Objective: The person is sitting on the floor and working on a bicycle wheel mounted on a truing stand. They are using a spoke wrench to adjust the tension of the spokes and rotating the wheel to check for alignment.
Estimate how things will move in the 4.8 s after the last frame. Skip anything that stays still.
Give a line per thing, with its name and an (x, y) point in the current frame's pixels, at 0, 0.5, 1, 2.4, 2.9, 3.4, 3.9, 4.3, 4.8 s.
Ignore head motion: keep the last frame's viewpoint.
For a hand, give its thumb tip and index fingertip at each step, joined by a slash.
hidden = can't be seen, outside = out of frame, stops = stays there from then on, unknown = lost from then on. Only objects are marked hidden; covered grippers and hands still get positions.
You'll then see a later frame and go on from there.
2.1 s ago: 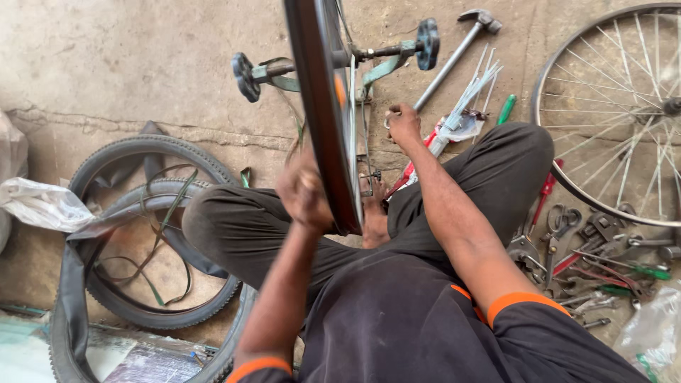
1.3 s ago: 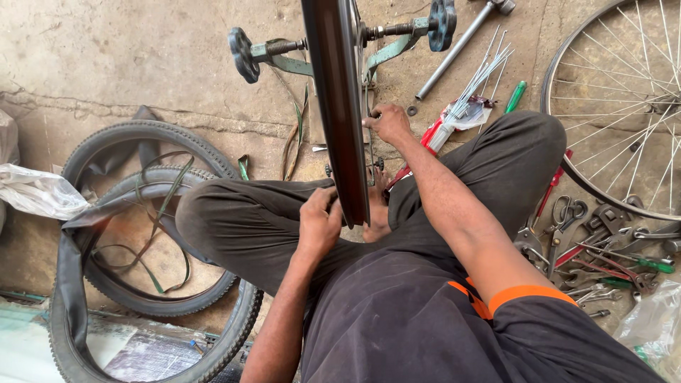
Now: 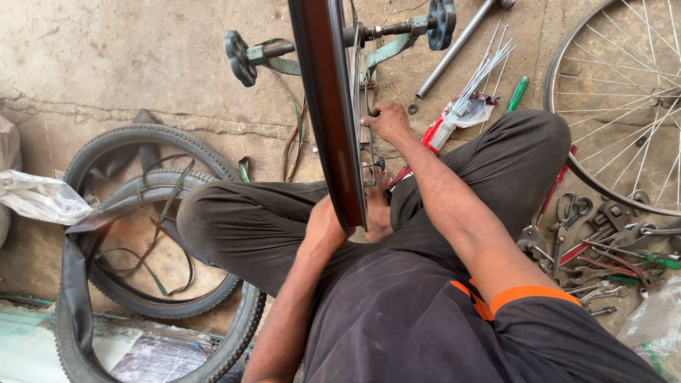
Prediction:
bicycle wheel with dark rim and orange reflector: (328, 74) (318, 76) (333, 81) (317, 85) (309, 87) (303, 85) (305, 87) (305, 86) (303, 94)
small round metal spoke wrench: (373, 113) (372, 111) (376, 115) (374, 113) (374, 112) (373, 114) (375, 112) (370, 118) (362, 130)
left hand: (350, 212)/(355, 199) (351, 202)/(348, 197) (342, 157)/(342, 160) (338, 139)/(344, 137) (334, 141)/(342, 142) (331, 118)/(335, 113) (343, 166)/(343, 154) (338, 128)/(334, 113) (346, 128)/(335, 111)

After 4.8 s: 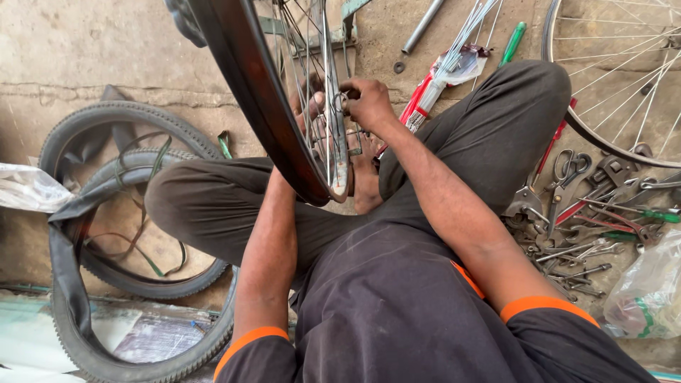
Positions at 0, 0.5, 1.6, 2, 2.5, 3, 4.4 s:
bicycle wheel with dark rim and orange reflector: (268, 64) (265, 67) (275, 49) (271, 51) (269, 36) (278, 52) (280, 56)
small round metal spoke wrench: (340, 101) (335, 113) (340, 105) (338, 116) (336, 133) (338, 127) (338, 123)
left hand: (319, 100)/(308, 81) (309, 102)/(316, 88) (339, 140)/(337, 126) (349, 139)/(339, 125) (326, 170)/(340, 152) (341, 128)/(323, 112) (331, 118)/(337, 118)
right hand: (344, 103)/(339, 86) (338, 126)/(334, 114) (335, 104)/(335, 98) (334, 109)/(334, 106) (332, 132)/(330, 133) (349, 138)/(338, 126) (337, 127)/(338, 116)

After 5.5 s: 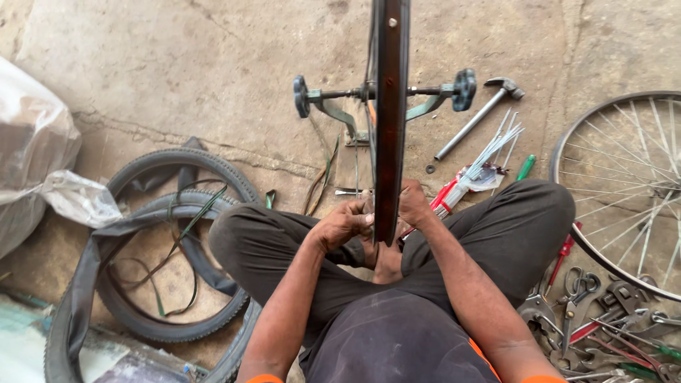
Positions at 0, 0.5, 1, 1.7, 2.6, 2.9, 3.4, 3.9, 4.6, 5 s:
bicycle wheel with dark rim and orange reflector: (388, 101) (383, 104) (384, 120) (350, 140) (359, 112) (364, 113) (374, 108) (371, 108) (356, 109) (370, 109)
small round metal spoke wrench: hidden hidden hidden (381, 203) (383, 203) (385, 210) (391, 191) (390, 192) (385, 197) (388, 201)
left hand: (373, 217)/(374, 217) (383, 228)/(388, 216) (367, 218)/(366, 207) (373, 172)/(372, 184) (375, 201)/(377, 203) (385, 208)/(380, 209) (380, 212)/(378, 209) (378, 214)/(375, 209) (394, 224)/(382, 212) (383, 238)/(389, 228)
right hand: (384, 192)/(384, 198) (380, 198)/(381, 204) (393, 215)/(387, 210) (380, 200)/(376, 194) (378, 207)/(380, 202) (389, 210)/(381, 205) (383, 188)/(382, 185) (381, 188)/(381, 185) (382, 196)/(379, 195) (386, 204)/(384, 203)

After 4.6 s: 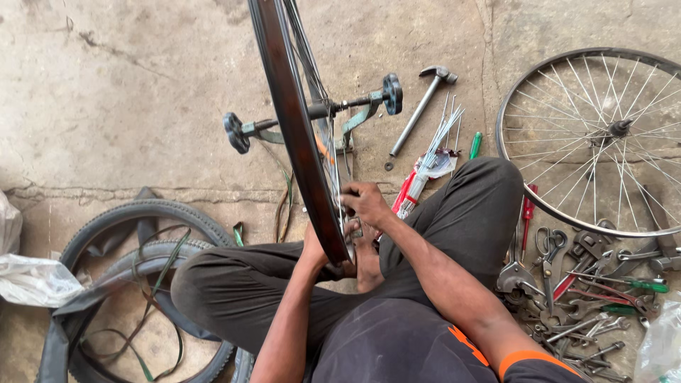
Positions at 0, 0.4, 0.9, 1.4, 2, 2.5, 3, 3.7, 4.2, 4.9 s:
bicycle wheel with dark rim and orange reflector: (298, 117) (308, 117) (304, 115) (311, 111) (319, 115) (319, 118) (358, 100) (358, 89) (337, 97) (324, 128)
left hand: (356, 226)/(344, 216) (343, 244)/(349, 233) (350, 214)/(339, 220) (332, 239)/(343, 222) (355, 221)/(348, 220) (348, 240)/(351, 236) (333, 204)/(332, 204) (328, 197)/(334, 207) (325, 198)/(331, 204) (257, 77)/(268, 49)
right hand: (341, 199)/(339, 199) (344, 208)/(342, 207) (345, 200)/(345, 197) (343, 204)/(342, 205) (345, 194)/(345, 197) (346, 213)/(346, 214) (346, 210)/(343, 203) (345, 206)/(345, 197) (346, 217)/(339, 201) (355, 196)/(357, 195)

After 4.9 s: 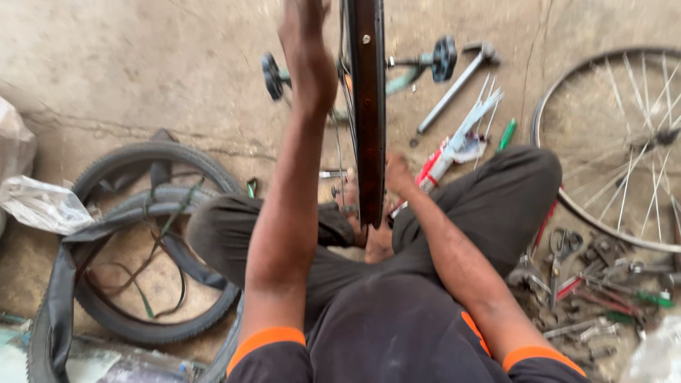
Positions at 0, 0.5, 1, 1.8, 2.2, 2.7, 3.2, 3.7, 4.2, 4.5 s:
bicycle wheel with dark rim and orange reflector: (367, 80) (342, 85) (329, 99) (317, 97) (313, 98) stops
small round metal spoke wrench: hidden (380, 140) (375, 149) (373, 151) (374, 155) (370, 180) stops
left hand: (305, 8)/outside (308, 150)/(334, 165) (323, 129)/(331, 128) (335, 134)/(338, 136) (334, 135)/(336, 135) (332, 136)/(335, 136) (335, 137)/(336, 136) stops
right hand: (375, 165)/(377, 164) (381, 143)/(383, 132) (374, 149)/(373, 139) (373, 152)/(372, 144) (374, 157)/(372, 148) (386, 176)/(370, 174) (376, 191)/(369, 182) (372, 194)/(368, 184) (369, 197)/(367, 185) (372, 190)/(368, 186)

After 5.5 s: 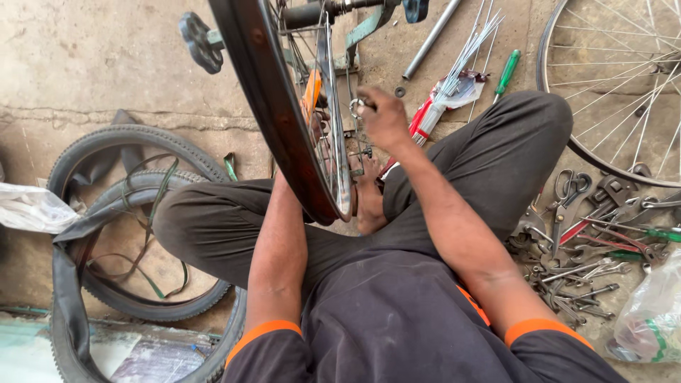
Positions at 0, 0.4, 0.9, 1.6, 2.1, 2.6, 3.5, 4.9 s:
bicycle wheel with dark rim and orange reflector: (275, 69) (274, 71) (280, 70) (290, 74) (274, 78) (277, 78) (248, 65) (221, 77)
small round metal spoke wrench: (360, 107) (345, 120) (338, 137) (344, 141) (351, 131) (346, 140) hidden hidden
left hand: (310, 114)/(310, 109) (328, 127)/(324, 122) (321, 132)/(325, 126) (346, 161)/(341, 136) (347, 179)/(347, 167) (357, 164)/(346, 147) (217, 192)/(254, 144) (229, 131)/(205, 43)
right hand: (358, 108)/(354, 88) (347, 119)/(347, 107) (337, 140)/(340, 131) (351, 147)/(354, 146) (351, 129)/(354, 126) (347, 138)/(348, 132) (316, 141)/(246, 115) (301, 131)/(267, 97)

